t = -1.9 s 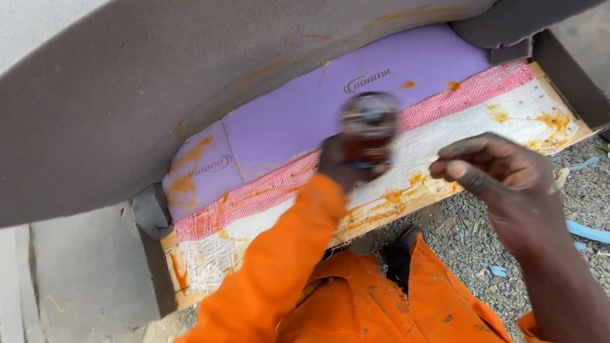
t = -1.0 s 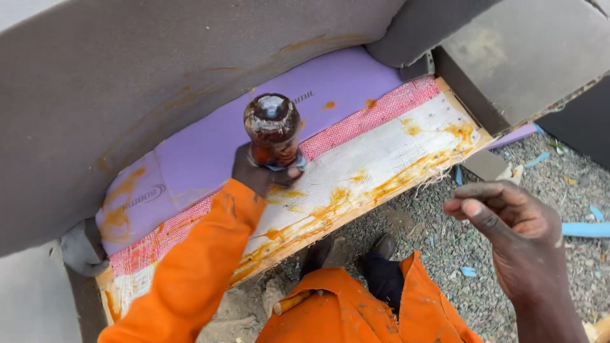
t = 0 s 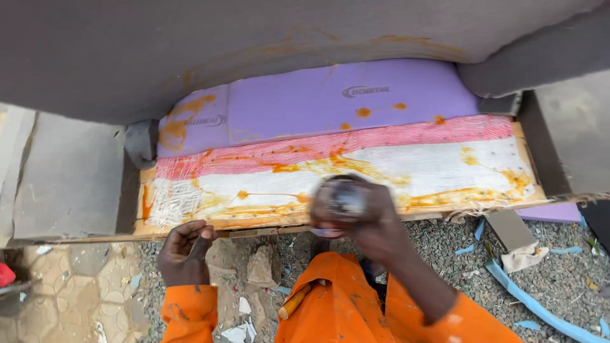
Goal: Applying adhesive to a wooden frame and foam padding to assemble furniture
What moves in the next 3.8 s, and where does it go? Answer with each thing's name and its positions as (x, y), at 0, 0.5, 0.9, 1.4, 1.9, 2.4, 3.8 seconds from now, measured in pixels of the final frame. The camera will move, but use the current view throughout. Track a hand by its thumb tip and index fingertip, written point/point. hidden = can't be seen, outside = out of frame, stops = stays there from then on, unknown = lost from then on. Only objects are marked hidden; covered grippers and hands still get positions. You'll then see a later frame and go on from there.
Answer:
plastic bottle of brown glue: (337, 207) (309, 200) (338, 220) (493, 208) outside (601, 94) (479, 4)
left hand: (207, 230)/(202, 225) (189, 237)/(189, 232) (199, 220)/(208, 216) (217, 209)/(227, 208) (231, 198)/(235, 198) (318, 200)/(318, 201) (443, 42)/(421, 31)
right hand: (333, 216)/(336, 186) (292, 211)/(301, 190) (323, 218)/(340, 198) (474, 195)/(499, 194) (589, 183)/outside (561, 100)/outside (416, 28)/outside

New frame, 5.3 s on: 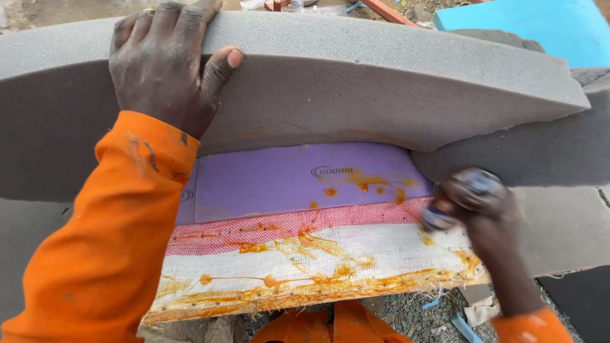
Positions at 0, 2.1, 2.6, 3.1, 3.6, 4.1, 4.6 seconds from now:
plastic bottle of brown glue: (459, 198) (315, 149) (316, 158) (312, 159) (375, 164) (299, 179) (235, 153)
right hand: (437, 194)/(447, 183) (311, 160)/(308, 138) (319, 159)/(318, 146) (320, 163)/(308, 149) (376, 161)/(371, 162) (282, 178)/(288, 182) (348, 215)/(342, 185)

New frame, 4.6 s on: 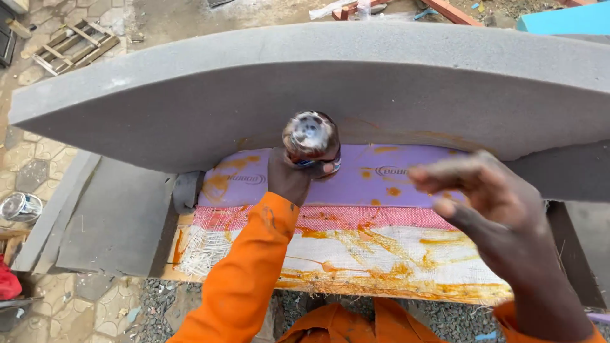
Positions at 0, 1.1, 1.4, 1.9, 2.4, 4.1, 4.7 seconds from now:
plastic bottle of brown glue: (313, 145) (313, 167) (338, 156) (232, 144) (264, 151) (420, 275) (431, 313)
large grey foam sheet: (329, 91) (329, 91) (329, 91) (329, 91) (329, 91) (360, 92) (368, 200)
left hand: (333, 166)/(321, 151) (334, 185)/(318, 165) (344, 164)/(335, 148) (261, 165)/(245, 146) (279, 167)/(262, 154) (268, 96)/outside (298, 278)/(311, 248)
right hand: (431, 204)/(425, 177) (497, 281)/(482, 275) (498, 269)/(483, 263) (486, 267)/(473, 263) (462, 269)/(449, 263) (401, 274)/(379, 258) (428, 311)/(408, 292)

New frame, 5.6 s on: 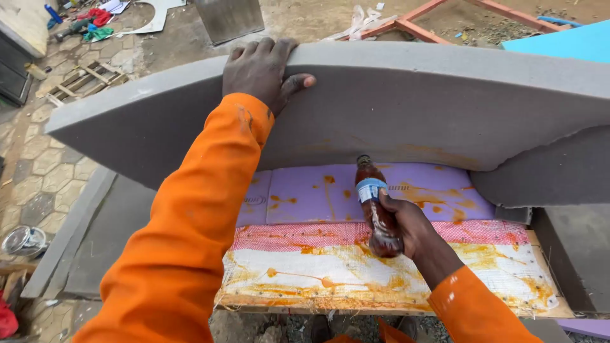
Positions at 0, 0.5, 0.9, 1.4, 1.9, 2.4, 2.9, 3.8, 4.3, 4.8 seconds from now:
plastic bottle of brown glue: (376, 206) (330, 197) (399, 200) (506, 176) (544, 192) (500, 217) (474, 214) (340, 242) (197, 227) (190, 237)
large grey foam sheet: (348, 105) (334, 106) (339, 106) (330, 115) (327, 122) (326, 125) (323, 121) (334, 117) stops
left hand: (316, 79)/(292, 44) (313, 76)/(290, 45) (317, 75)/(292, 45) (317, 84)/(293, 50) (318, 97)/(293, 62) (320, 96)/(289, 63) (321, 92)/(289, 63) (329, 230)/(336, 225) (185, 208)/(196, 218) (178, 219)/(174, 236)
right hand: (379, 192)/(371, 207) (331, 184)/(328, 194) (400, 189)/(396, 196) (518, 167)/(483, 187) (571, 185)/(524, 209) (518, 206)/(505, 216) (479, 203)/(469, 216) (350, 260)/(340, 220) (342, 295)/(328, 276) (342, 299)/(326, 282)

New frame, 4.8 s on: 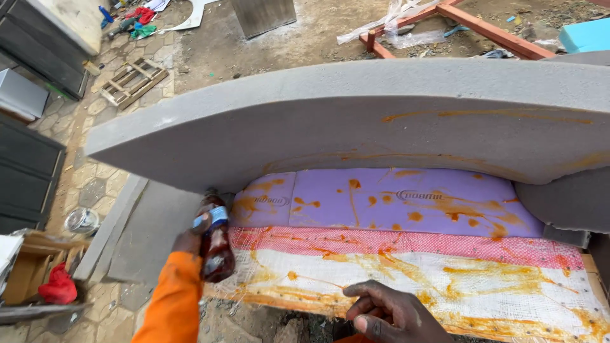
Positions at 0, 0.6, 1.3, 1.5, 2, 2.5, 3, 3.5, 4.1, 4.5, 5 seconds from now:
plastic bottle of brown glue: (215, 236) (184, 227) (207, 239) (233, 271) (255, 342) outside (213, 335) (210, 296) (264, 331) (221, 254) (154, 187)
large grey foam sheet: (376, 124) (376, 124) (376, 124) (376, 124) (376, 124) (376, 124) (376, 124) (376, 124) (376, 124) (353, 129) (376, 132)
left hand: (205, 219)/(202, 234) (173, 207)/(183, 200) (201, 222)/(212, 222) (225, 249)/(237, 252) (232, 317)/(274, 305) outside (203, 308)/(228, 294) (173, 276)/(203, 291) (91, 163)/(78, 115) (166, 118)/(174, 108) (155, 101)/(207, 91)
right hand: (360, 320)/(344, 297) (336, 323)/(327, 304) outside/(284, 322) outside/(273, 306) outside outside outside/(218, 333) (186, 297)/(230, 288) (244, 317)/(289, 332) (207, 248)/(246, 261) (146, 186)/(179, 192)

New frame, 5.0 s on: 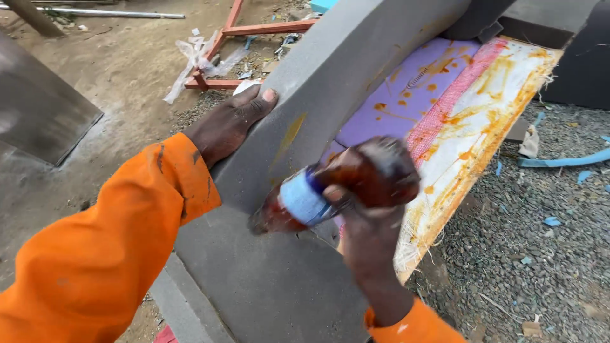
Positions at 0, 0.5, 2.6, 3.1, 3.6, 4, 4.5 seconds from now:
plastic bottle of brown glue: (335, 186) (402, 165) (446, 70) (428, 75) (445, 88) (422, 105) (344, 197)
large grey foam sheet: (338, 81) (340, 86) (327, 84) (361, 52) (353, 60) (347, 62) (337, 80)
left hand: (271, 90)/(262, 85) (287, 102)/(290, 136) (284, 89)/(310, 33) (325, 55)/(334, 31) (322, 57)/(341, 27) (327, 55)/(337, 35) (314, 54)/(327, 28)
right hand: (336, 184)/(370, 157) (395, 168)/(438, 145) (441, 85)/(468, 86) (431, 71)/(460, 70) (375, 149)/(391, 130) (411, 117)/(446, 117) (333, 197)/(346, 183)

